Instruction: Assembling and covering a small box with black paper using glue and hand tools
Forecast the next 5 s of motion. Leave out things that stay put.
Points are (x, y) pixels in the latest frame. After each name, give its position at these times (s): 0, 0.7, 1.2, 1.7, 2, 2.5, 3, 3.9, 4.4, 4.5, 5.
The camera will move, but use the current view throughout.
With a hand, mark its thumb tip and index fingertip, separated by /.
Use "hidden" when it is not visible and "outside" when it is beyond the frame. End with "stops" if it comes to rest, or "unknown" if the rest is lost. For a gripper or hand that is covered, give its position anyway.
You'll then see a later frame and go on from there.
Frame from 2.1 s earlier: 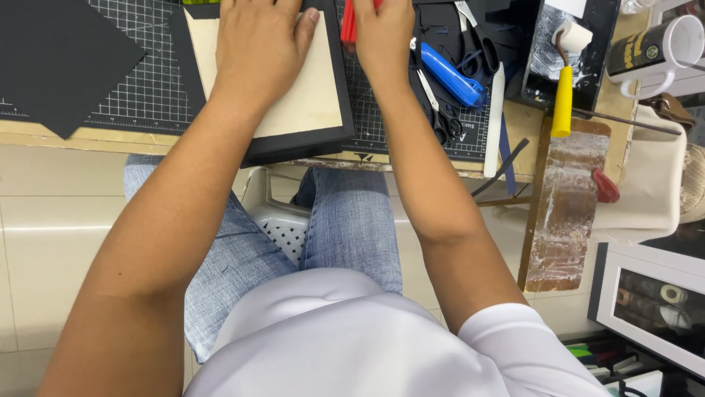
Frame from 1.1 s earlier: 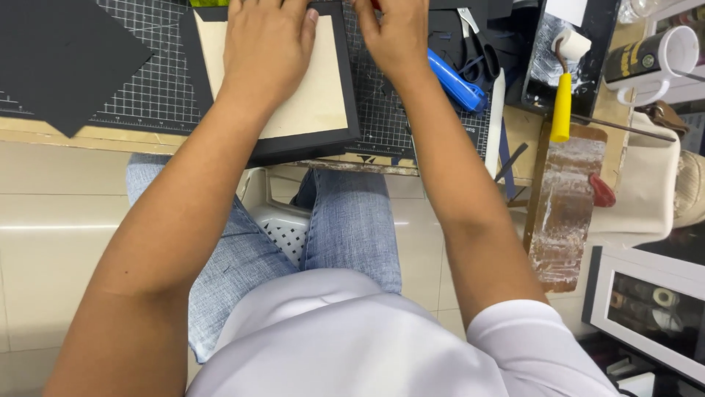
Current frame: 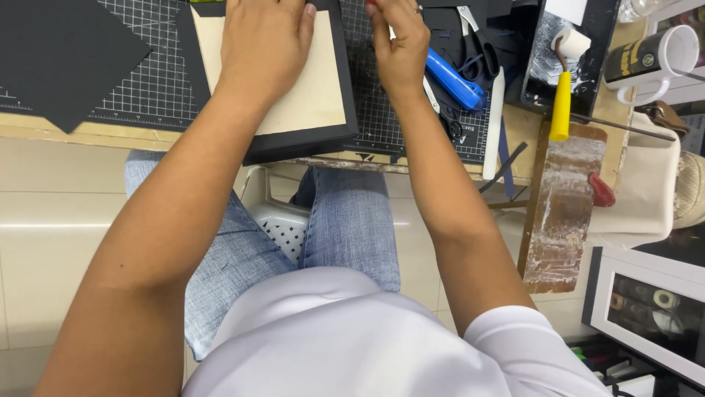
black paper-covered box with beige panel: (272, 75) (272, 75) (289, 78) (289, 80) (287, 79) (285, 79) (287, 84) (287, 78) stops
red plastic squeegee: (372, 3) (386, 157) (409, 56) (405, 54) (392, 51) (376, 70) (382, 61) (365, 73) (404, 50) (381, 53) (380, 79)
right hand: (369, 11)/outside (377, 168)/(379, 151) (402, 61)/(409, 42) (400, 81)/(410, 54) (395, 81)/(402, 55) (390, 92)/(385, 70) (421, 95)/(387, 61) (407, 95)/(373, 65) (408, 77)/(416, 44) (392, 86)/(395, 56) (389, 101)/(390, 75)

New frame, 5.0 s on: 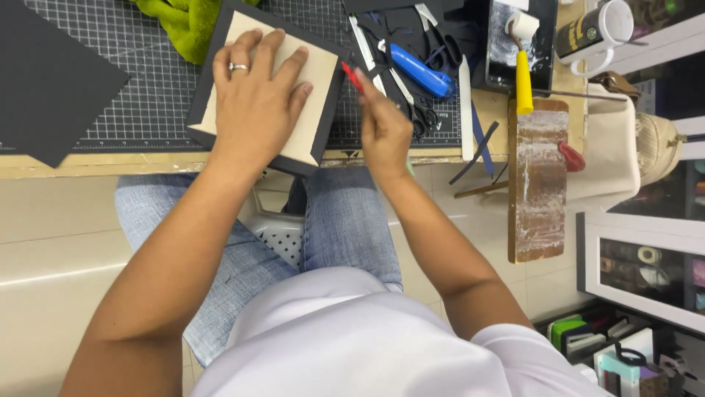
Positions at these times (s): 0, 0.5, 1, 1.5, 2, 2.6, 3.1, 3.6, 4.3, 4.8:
black paper-covered box with beige panel: (268, 87) (269, 87) (267, 87) (270, 89) (270, 91) (284, 109) stops
red plastic squeegee: (352, 77) (379, 63) (377, 36) (343, 85) (368, 33) (367, 117) (314, 24) (339, 12) (331, 17) (362, 101)
left hand: (307, 85)/(301, 52) (308, 86)/(301, 54) (307, 86)/(300, 53) (308, 86)/(297, 56) (300, 88)/(289, 53) (300, 72)/(285, 16) (302, 60)/(280, 21) stops
right hand: (364, 97)/(361, 72) (377, 79)/(382, 53) (375, 59)/(365, 39) (373, 79)/(345, 69) (373, 47)/(362, 17) (388, 106)/(371, 106) (336, 16)/(319, 17) (338, 18)/outside (327, 23)/outside (364, 102)/(353, 76)

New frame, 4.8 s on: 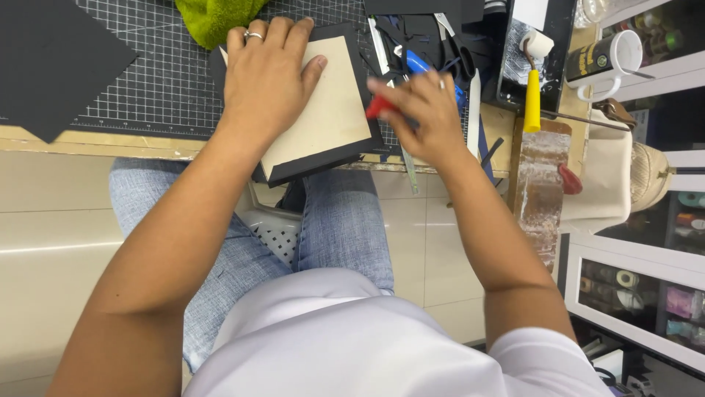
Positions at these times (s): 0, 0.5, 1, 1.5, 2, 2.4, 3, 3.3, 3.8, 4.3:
black paper-covered box with beige panel: (300, 103) (300, 103) (298, 104) (298, 104) (301, 104) (300, 106) (329, 137) (323, 132) (291, 89) (289, 92)
red plastic squeegee: (380, 107) (384, 112) (384, 120) (388, 147) (350, 10) outside (400, 99) (397, 136) (385, 160) (398, 137)
left hand: (323, 58)/(307, 19) (324, 58)/(309, 20) (325, 59)/(310, 23) (326, 59)/(311, 22) (327, 62)/(312, 22) (304, 160)/(211, 78) (289, 98)/(287, 20) (319, 58)/(360, 23) (353, 72)/(397, 52) (366, 100)/(381, 93)
right hand: (382, 108)/(374, 81) (383, 109)/(377, 87) (386, 118)/(380, 93) (394, 143)/(390, 120) (356, 16)/outside (320, 43)/outside (369, 113)/(385, 113) (368, 142)/(386, 145) (361, 165)/(366, 151) (373, 141)/(383, 127)

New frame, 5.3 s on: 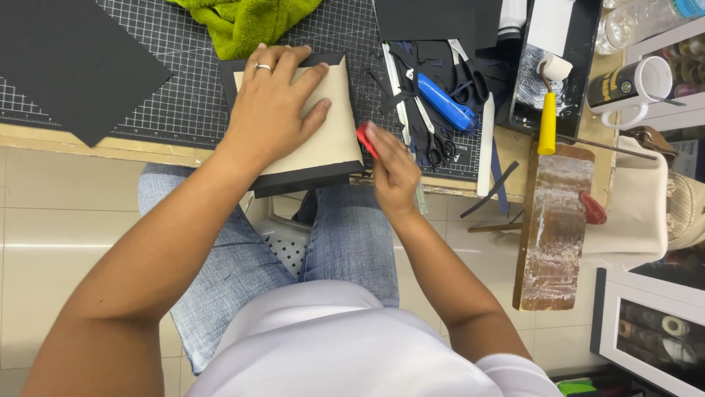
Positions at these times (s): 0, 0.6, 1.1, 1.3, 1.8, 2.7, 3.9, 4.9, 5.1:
black paper-covered box with beige panel: (295, 119) (298, 119) (296, 120) (298, 120) (295, 118) (298, 120) (309, 118) (310, 116) (318, 121)
red plastic squeegee: (368, 140) (350, 49) (378, 165) (396, 162) (345, 47) (380, 127) (384, 143) stops
glue roller with yellow handle: (550, 103) (550, 103) (550, 103) (550, 103) (550, 103) (550, 103) (556, 89) (559, 102) (442, 113)
left hand: (327, 103)/(322, 66) (327, 104)/(324, 69) (336, 107)/(330, 75) (337, 107)/(331, 75) (332, 103)/(331, 72) (368, 142)/(363, 88) (360, 65)/(379, 39) (352, 34)/(362, 23) (354, 26)/(366, 21)
right hand: (376, 147)/(368, 131) (357, 71)/(355, 45) (375, 172)/(375, 154) (395, 171)/(394, 157) (355, 69)/(351, 44) (389, 121)/(396, 97) (553, 107)/(563, 94) (559, 125)/(567, 105) (461, 147)/(468, 116)

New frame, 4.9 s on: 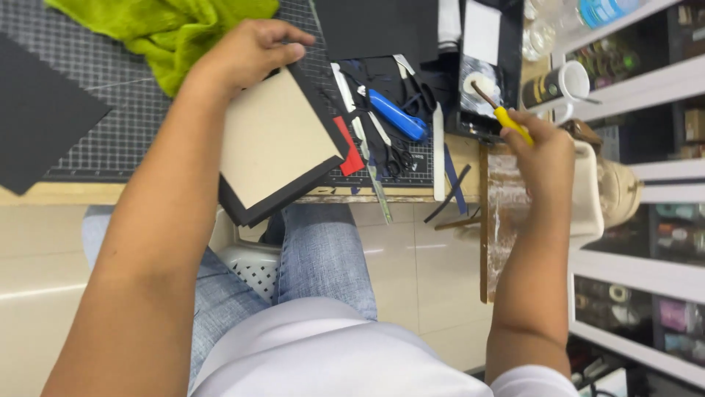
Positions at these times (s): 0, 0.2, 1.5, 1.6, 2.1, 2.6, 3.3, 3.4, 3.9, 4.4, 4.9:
glue roller with yellow handle: (501, 114) (398, 132) (338, 124) (358, 153) (365, 161) (374, 171) (400, 183) (393, 169) (399, 174) (388, 184) (411, 172)
left hand: (306, 56)/(315, 45) (307, 48)/(319, 43) (277, 6)/(279, 10) (279, 9)/(287, 7) (285, 13)/(302, 20) (276, 26)/(295, 53) (278, 22)/(299, 50) (281, 29)/(300, 51) (282, 34)/(299, 54) stops
right hand: (504, 134)/(508, 116) (421, 162)/(424, 133) (365, 148)/(362, 118) (387, 177)/(385, 147) (391, 183)/(390, 152) (398, 193)/(396, 163) (420, 205)/(421, 175) (415, 199)/(418, 166) (417, 200)/(421, 171) (413, 208)/(411, 187) (422, 200)/(430, 171)

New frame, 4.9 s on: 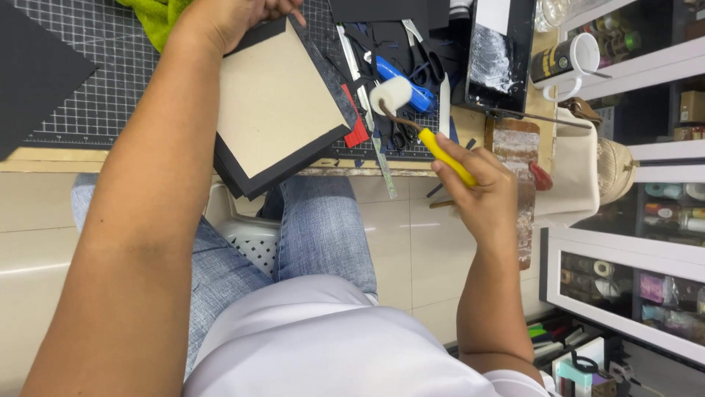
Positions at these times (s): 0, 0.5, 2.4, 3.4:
black paper-covered box with beige panel: (277, 104) (259, 117) (259, 117) (247, 125)
red plastic squeegee: (354, 121) (354, 121) (351, 90) (297, 57)
glue roller with yellow handle: (425, 135) (522, 88) (507, 92) (507, 92)
left hand: outside/(298, 8) (338, 33)/outside (218, 9)/outside (274, 100)/(271, 81)
right hand: (433, 168)/(441, 137) (514, 107)/(528, 91) (350, 105)/(356, 95) (310, 66)/(297, 46)

